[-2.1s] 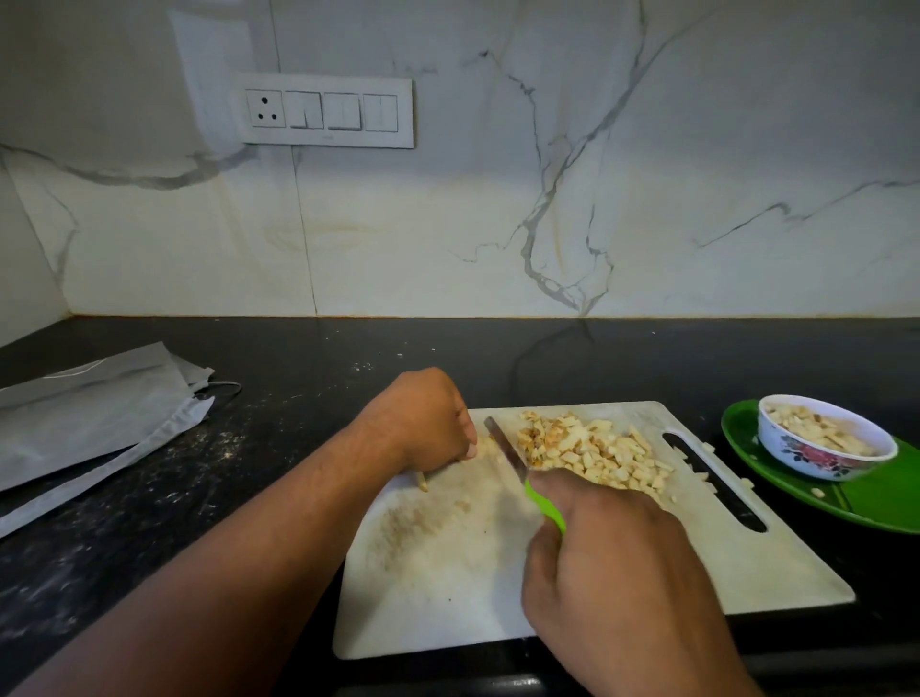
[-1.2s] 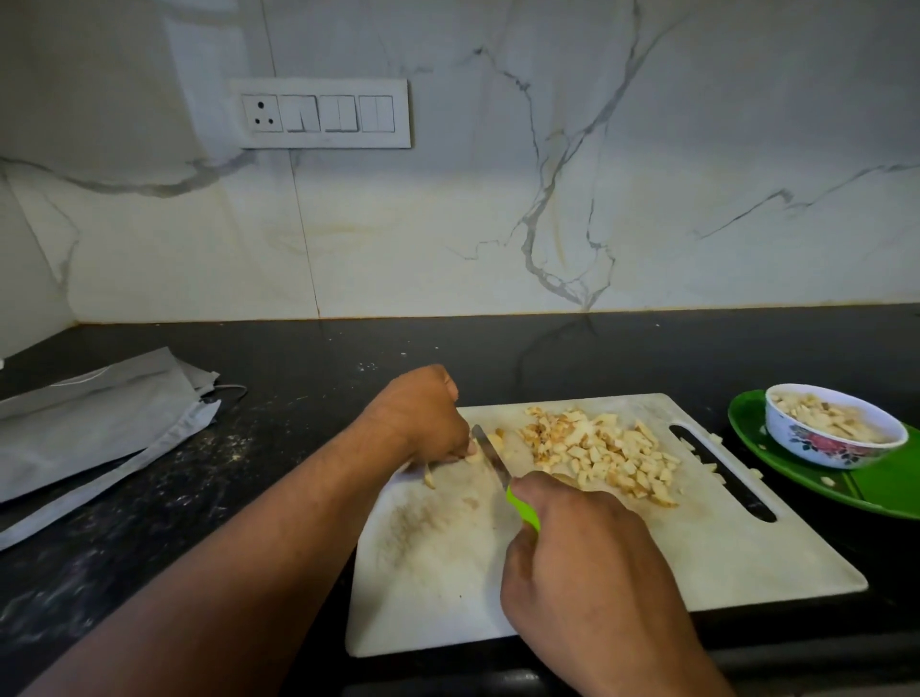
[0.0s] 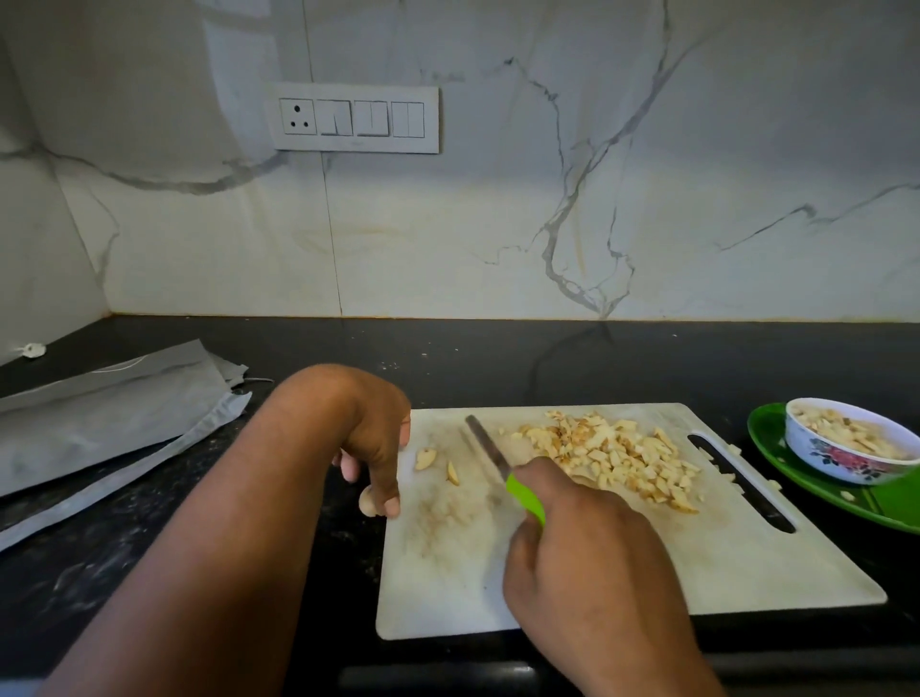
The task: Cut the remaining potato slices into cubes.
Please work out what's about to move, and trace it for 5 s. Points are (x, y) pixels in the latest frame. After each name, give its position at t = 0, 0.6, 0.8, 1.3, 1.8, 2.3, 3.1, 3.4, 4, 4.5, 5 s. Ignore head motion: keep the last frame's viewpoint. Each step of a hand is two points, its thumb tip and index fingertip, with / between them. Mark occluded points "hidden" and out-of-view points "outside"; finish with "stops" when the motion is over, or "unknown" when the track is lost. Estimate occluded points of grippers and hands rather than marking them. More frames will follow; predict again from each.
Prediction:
green-handled knife: (513, 481) (568, 482) (566, 482) (558, 480) (546, 476) (543, 478) (550, 469) (538, 496) (541, 500) (538, 496) (585, 474)
thick potato slice: (369, 502) (479, 435) (474, 441) (501, 436) stops
left hand: (386, 514)/(399, 463) (479, 453)/(471, 419) (493, 417)/(493, 410) (499, 438)/(496, 428) (505, 436)/(494, 433) (504, 436)/(489, 434) (492, 435)/(486, 432) (491, 438)/(484, 434) (491, 437)/(485, 434) (490, 440)/(483, 434) (496, 438)/(522, 425)
right hand: (520, 493)/(511, 441) (568, 486)/(564, 433) (565, 488)/(559, 432) (561, 487)/(548, 434) (548, 486)/(531, 435) (545, 495)/(530, 446) (555, 483)/(542, 428) (538, 513)/(523, 461) (543, 501)/(529, 449) (543, 513)/(526, 464) (597, 516)/(577, 475)

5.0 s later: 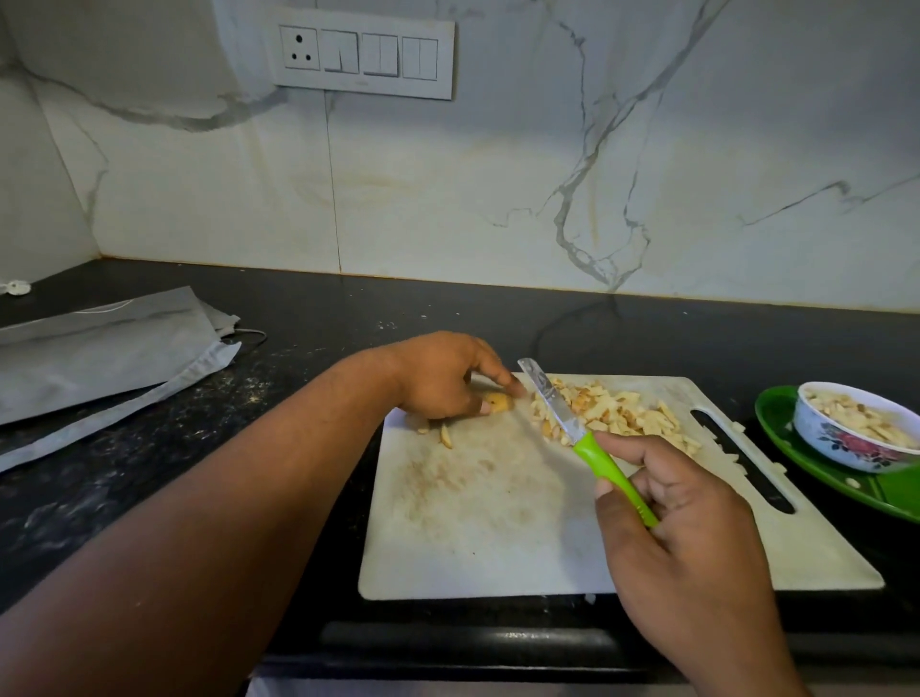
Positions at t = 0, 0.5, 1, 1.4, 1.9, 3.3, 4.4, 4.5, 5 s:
green-handled knife: (585, 444) (575, 445) (527, 425) (540, 450) (543, 477) (523, 450) (532, 439) (505, 439) (533, 456)
left hand: (493, 405)/(522, 393) (507, 408)/(494, 385) (495, 404)/(487, 395) (487, 400)/(487, 393) (488, 402)/(484, 395) (478, 405)/(478, 358) (498, 382)/(501, 351) (475, 350)/(482, 335) (411, 446)/(415, 417)
right hand: (594, 488)/(577, 445) (584, 478)/(568, 436) (529, 438)/(521, 397) (537, 457)/(528, 405) (542, 484)/(533, 431) (528, 461)/(513, 410) (534, 455)/(526, 424) (504, 455)/(499, 418) (522, 463)/(527, 416)

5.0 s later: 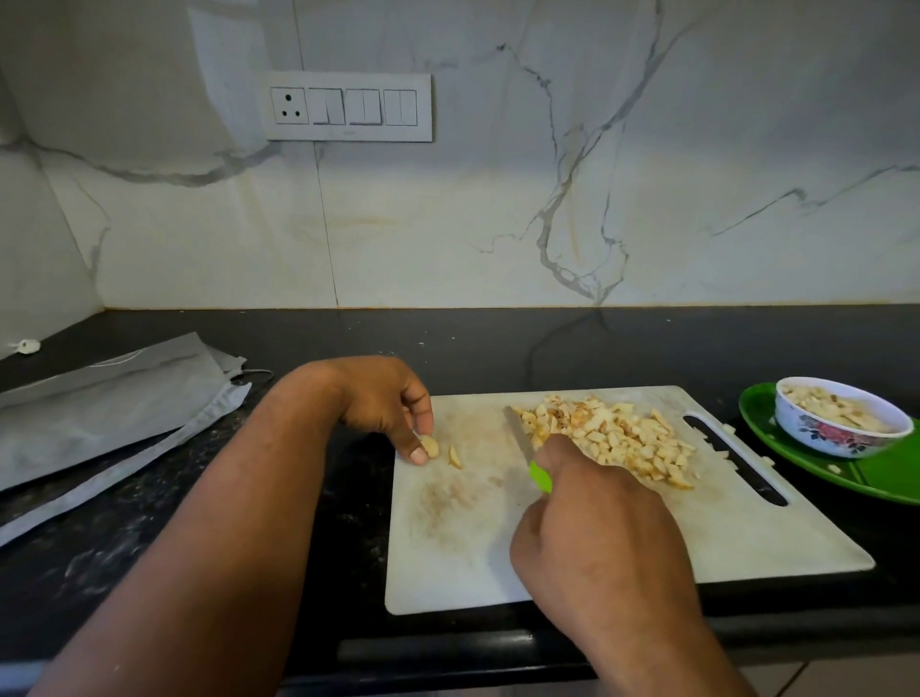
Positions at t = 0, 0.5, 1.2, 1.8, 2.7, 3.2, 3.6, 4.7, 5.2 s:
green-handled knife: (536, 467) (555, 449) (534, 457) (532, 463) (537, 493) (529, 493) (562, 453) (541, 453) (538, 460)
small potato piece: (428, 446) (488, 421) (488, 426) (485, 425) (492, 428) stops
left hand: (422, 468)/(422, 441) (490, 415)/(482, 414) (487, 428)/(485, 421) (486, 429)/(476, 425) (476, 425)/(478, 423) (475, 424)/(472, 425) (467, 408)/(486, 415) (488, 417)/(488, 425) (492, 424)/(486, 424)
right hand: (527, 475)/(528, 431) (553, 461)/(549, 423) (538, 476)/(523, 435) (536, 483)/(518, 433) (533, 506)/(518, 445) (523, 503)/(513, 439) (562, 490)/(552, 442) (544, 474)/(528, 423) (534, 480)/(522, 431)

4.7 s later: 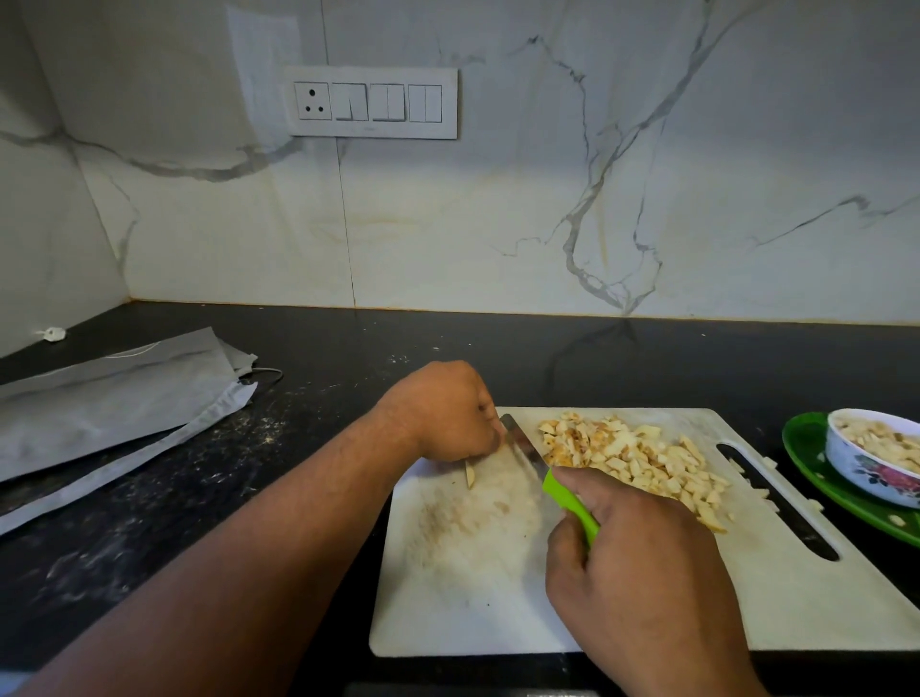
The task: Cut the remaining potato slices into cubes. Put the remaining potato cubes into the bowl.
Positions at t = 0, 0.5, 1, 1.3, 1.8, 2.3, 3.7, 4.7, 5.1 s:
green-handled knife: (551, 481) (545, 489) (560, 524) (540, 494) (576, 520) (561, 504) (533, 560) (494, 471) (469, 465)
thin potato sliver: (470, 474) (470, 474) (470, 474) (470, 474) (470, 474) (474, 466) (485, 464) (498, 466) (504, 466)
left hand: (498, 434)/(498, 441) (502, 442)/(495, 441) (497, 447)/(493, 439) (492, 443)/(494, 441) (483, 434)/(489, 436) (492, 473)/(484, 461) (482, 461)/(482, 453) (468, 377)/(469, 372) (499, 384)/(485, 374)
right hand: (552, 507)/(538, 446) (541, 512)/(531, 455) (565, 556)/(545, 484) (541, 523)/(532, 459) (569, 571)/(556, 506) (560, 541)/(549, 480) (513, 578)/(513, 490) (492, 508)/(493, 448) (590, 439)/(604, 406)

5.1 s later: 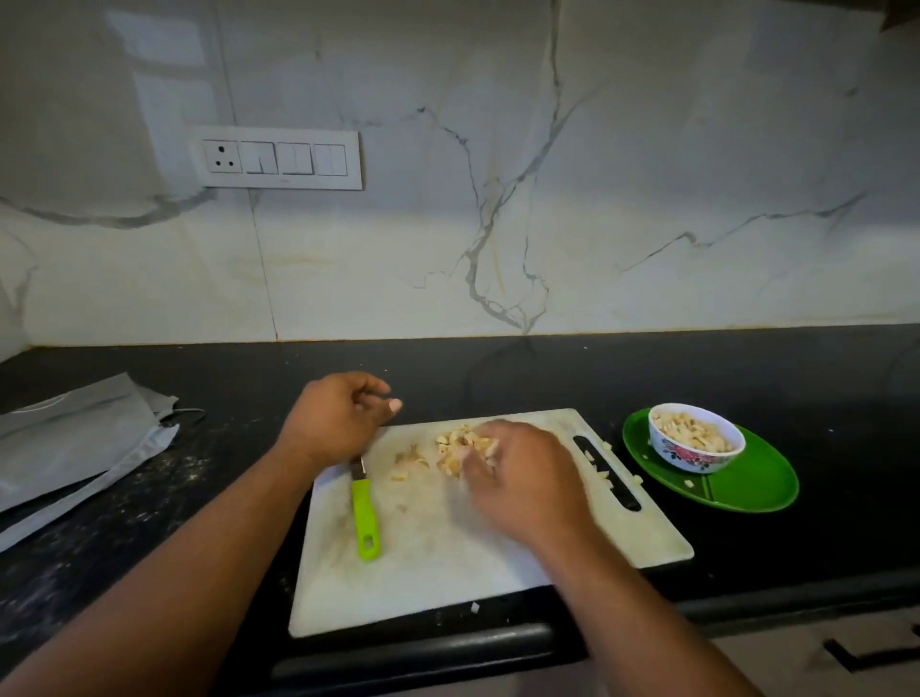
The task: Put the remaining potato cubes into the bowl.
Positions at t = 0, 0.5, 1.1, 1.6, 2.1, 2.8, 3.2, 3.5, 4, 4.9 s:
heap of potato cubes: (477, 450) (508, 451) (471, 442) (476, 434) (481, 440) (533, 387) (678, 368) (710, 385) (705, 388) (711, 417)
left hand: (400, 407)/(389, 400) (506, 412)/(496, 417) (515, 379)/(498, 405) (504, 377)/(515, 404) (514, 376)/(515, 418) (576, 341)/(561, 373) (706, 319)/(692, 347) (715, 352)/(720, 362) (701, 347)/(714, 359) (711, 312)/(734, 347)
right hand: (461, 447)/(477, 420) (472, 477)/(528, 408) (428, 455)/(468, 395) (451, 443)/(456, 422) (465, 423)/(473, 426) (498, 384)/(497, 393) (648, 362)/(644, 370) (683, 382)/(674, 385) (679, 388)/(673, 368) (690, 371)/(690, 380)

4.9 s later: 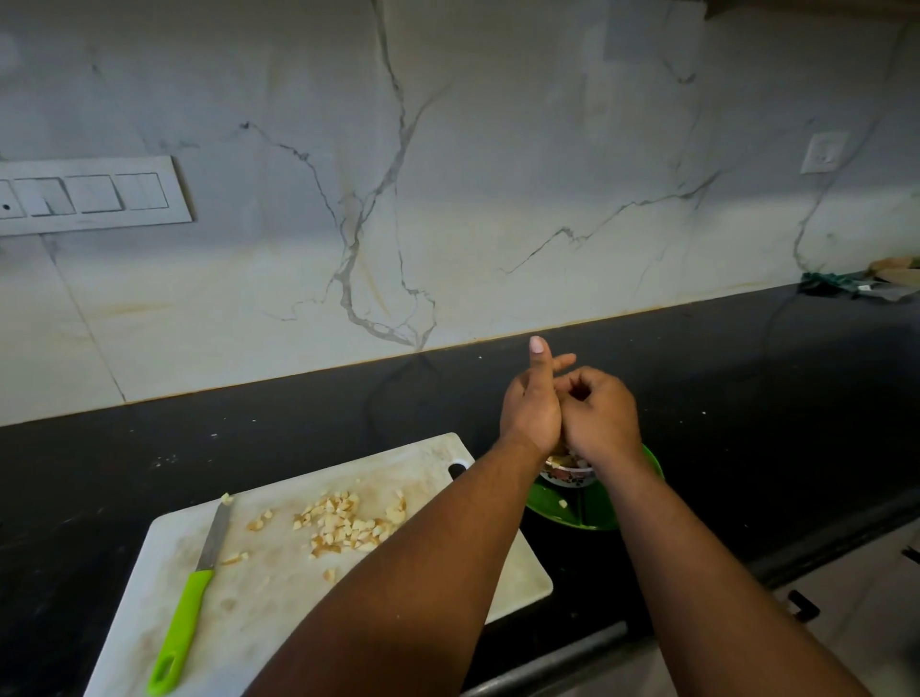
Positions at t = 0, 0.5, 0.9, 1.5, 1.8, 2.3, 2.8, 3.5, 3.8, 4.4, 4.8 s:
heap of potato cubes: (566, 438) (587, 450) (564, 466) (566, 444) stops
small handful of potato cubes: (346, 523) (346, 523) (346, 523) (346, 523) (346, 523) (346, 523) (307, 524) (298, 556) (307, 560) (296, 550) (253, 529)
left hand: (544, 331)/(586, 356) (584, 354)/(605, 382) (575, 376)/(590, 390) (521, 340)/(565, 360) (497, 340)/(554, 355) (472, 339)/(497, 362) (243, 400)/(300, 428) (180, 403)/(257, 421) (202, 404)/(283, 426) (233, 411)/(303, 443) (225, 409)/(304, 437)
right hand: (551, 386)/(551, 395) (567, 388)/(552, 403) (548, 405)/(536, 422) (571, 389)/(551, 384) (582, 378)/(563, 370) (551, 365)/(532, 352) (296, 523)/(351, 464) (275, 537)/(271, 541) (261, 549)/(254, 531) (249, 576)/(276, 505) (227, 536)/(240, 521)

